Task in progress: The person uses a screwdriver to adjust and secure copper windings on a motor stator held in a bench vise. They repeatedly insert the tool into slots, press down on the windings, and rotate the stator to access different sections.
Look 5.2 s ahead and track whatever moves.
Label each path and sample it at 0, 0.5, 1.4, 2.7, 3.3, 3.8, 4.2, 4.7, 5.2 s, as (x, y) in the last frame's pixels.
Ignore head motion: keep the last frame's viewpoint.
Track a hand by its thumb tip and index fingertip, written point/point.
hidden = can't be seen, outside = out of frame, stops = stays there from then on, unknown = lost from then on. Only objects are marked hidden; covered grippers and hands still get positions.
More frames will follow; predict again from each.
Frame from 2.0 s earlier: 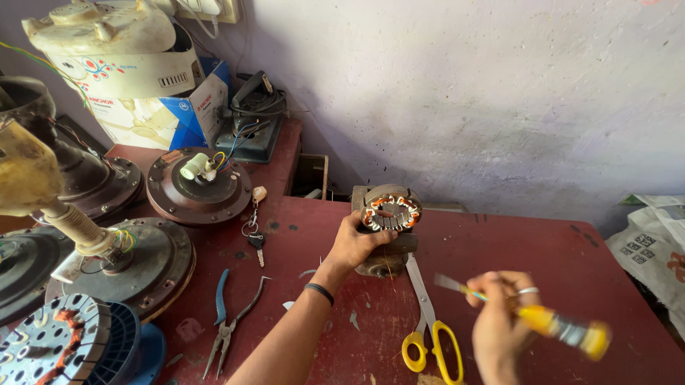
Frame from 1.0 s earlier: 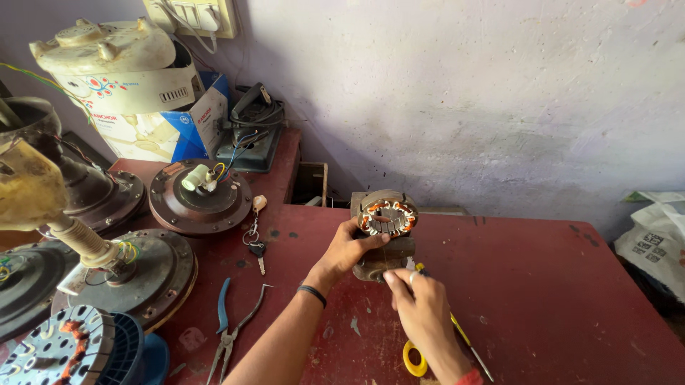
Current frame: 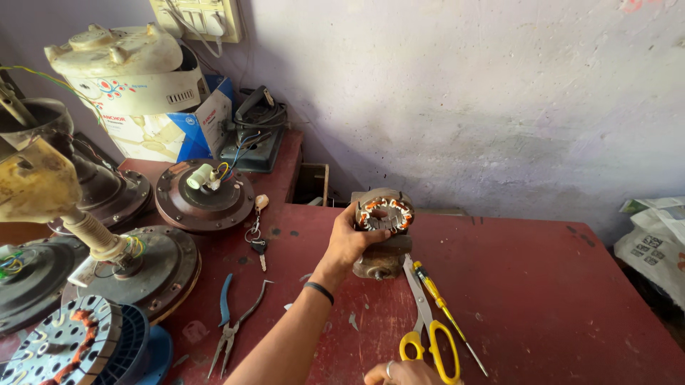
thin copper wire strand: (378, 310) (377, 315) (393, 280) (384, 238) (380, 239) hidden hidden hidden hidden
left hand: (388, 236)/(381, 205) (393, 239)/(387, 216) (361, 244)/(364, 254) (384, 232)/(393, 252) (371, 233)/(379, 251) (373, 227)/(385, 240) (373, 223)/(388, 236) (378, 230)/(393, 246) (377, 230)/(396, 253)
right hand: outside outside/(381, 384) (456, 270)/(454, 251) (390, 242)/(385, 236) (389, 239)/(389, 234) (423, 209)/(412, 208) (411, 184)/(393, 202) (403, 203)/(385, 213) (392, 227)/(386, 215)

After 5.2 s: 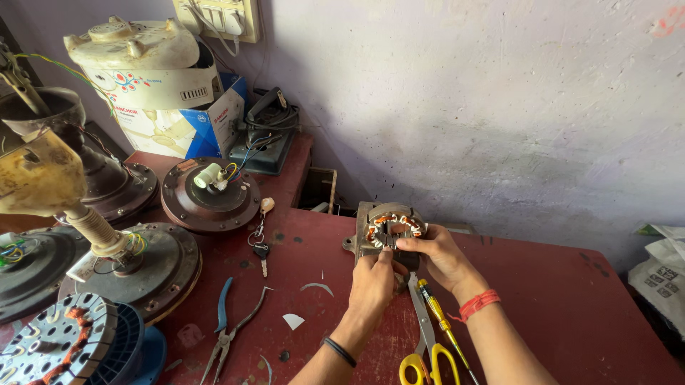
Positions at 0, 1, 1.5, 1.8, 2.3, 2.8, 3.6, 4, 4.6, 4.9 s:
left hand: (385, 247)/(403, 272) (391, 248)/(399, 264) (395, 249)/(403, 260) (399, 251)/(401, 266) (400, 256)/(395, 256) (397, 254)/(388, 259) (394, 254)/(388, 252) (394, 256)/(394, 253) (394, 270)/(393, 257) (383, 270)/(381, 265)

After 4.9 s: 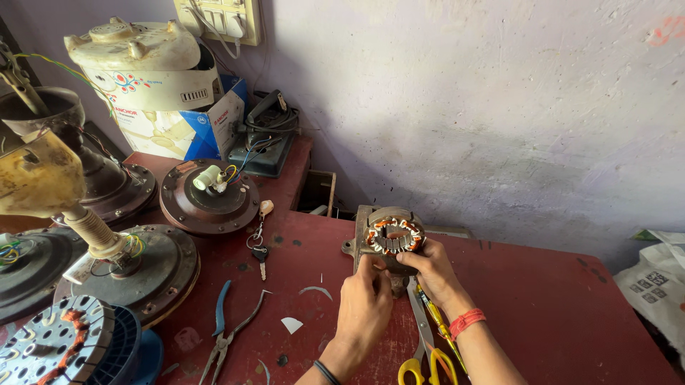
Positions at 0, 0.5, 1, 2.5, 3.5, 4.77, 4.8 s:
left hand: (383, 272)/(381, 268) (379, 283)/(376, 269) (374, 286)/(370, 274) (392, 257)/(390, 238) (391, 258)/(391, 239) (398, 257)/(393, 239) (398, 257)/(393, 239)
right hand: (400, 257)/(392, 239) (395, 262)/(389, 243) (399, 260)/(392, 244) (402, 254)/(397, 240) (459, 342)/(462, 339) (414, 295)/(414, 288) (413, 295)/(413, 288)

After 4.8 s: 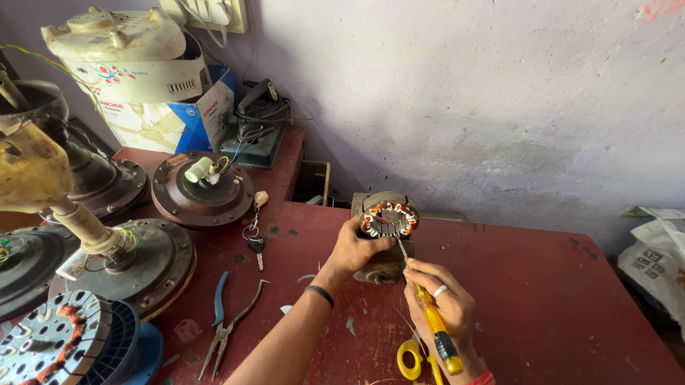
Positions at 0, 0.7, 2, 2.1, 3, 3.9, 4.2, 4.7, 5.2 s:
yellow-handled screwdriver: (427, 303) (414, 290) (418, 296) (418, 296) (421, 295) (409, 290) (409, 291) (430, 285) (441, 282)
right hand: (408, 278)/(408, 271) (400, 265)/(401, 264) (407, 275)/(405, 273) (407, 277)/(405, 274) (406, 279)/(408, 279) (392, 271)/(392, 265) (393, 269)/(394, 266) (407, 260)/(408, 260) (417, 259)/(416, 258)

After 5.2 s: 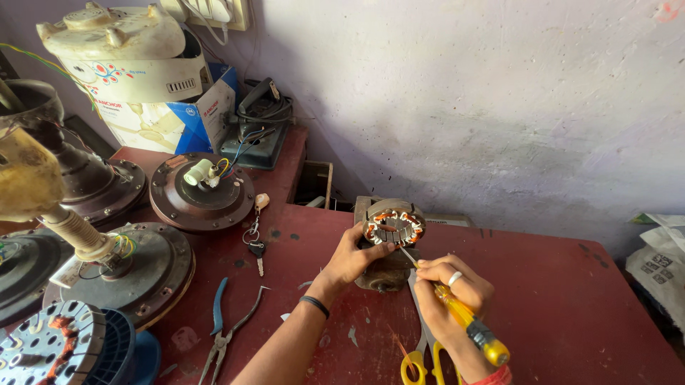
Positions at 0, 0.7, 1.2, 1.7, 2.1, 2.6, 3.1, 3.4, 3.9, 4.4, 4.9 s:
yellow-handled screwdriver: (451, 302) (460, 291) (543, 227) (434, 166) (417, 164) (395, 160) (393, 169) (404, 155) (395, 176) (389, 197) (416, 165)
right hand: (423, 271)/(423, 270) (430, 268)/(431, 270) (516, 209)/(509, 206) (417, 182)/(419, 183) (401, 185)/(402, 185) (387, 189)/(387, 187) (385, 187)/(387, 186) (393, 175)/(394, 178) (388, 194)/(391, 197) (398, 204)/(397, 210) (405, 178)/(406, 181)

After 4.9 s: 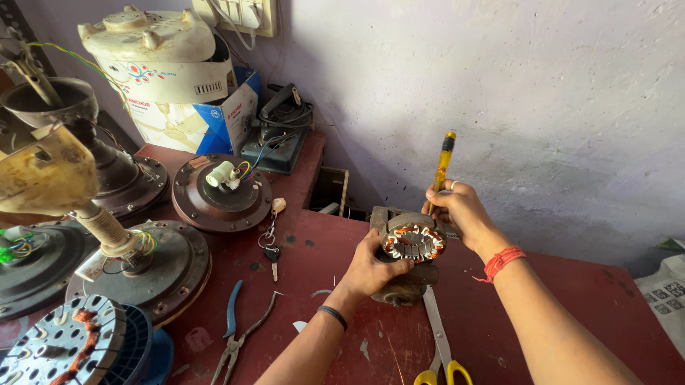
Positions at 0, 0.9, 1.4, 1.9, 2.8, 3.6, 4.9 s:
yellow-handled screwdriver: (440, 179) (409, 190) (479, 187) (480, 331) (443, 326) (434, 321) (527, 343)
right hand: (429, 192)/(428, 194) (405, 206)/(406, 207) (456, 199)/(457, 201) (446, 290)/(453, 290) (423, 287)/(431, 293) (419, 277)/(426, 283) (473, 306)/(480, 304)

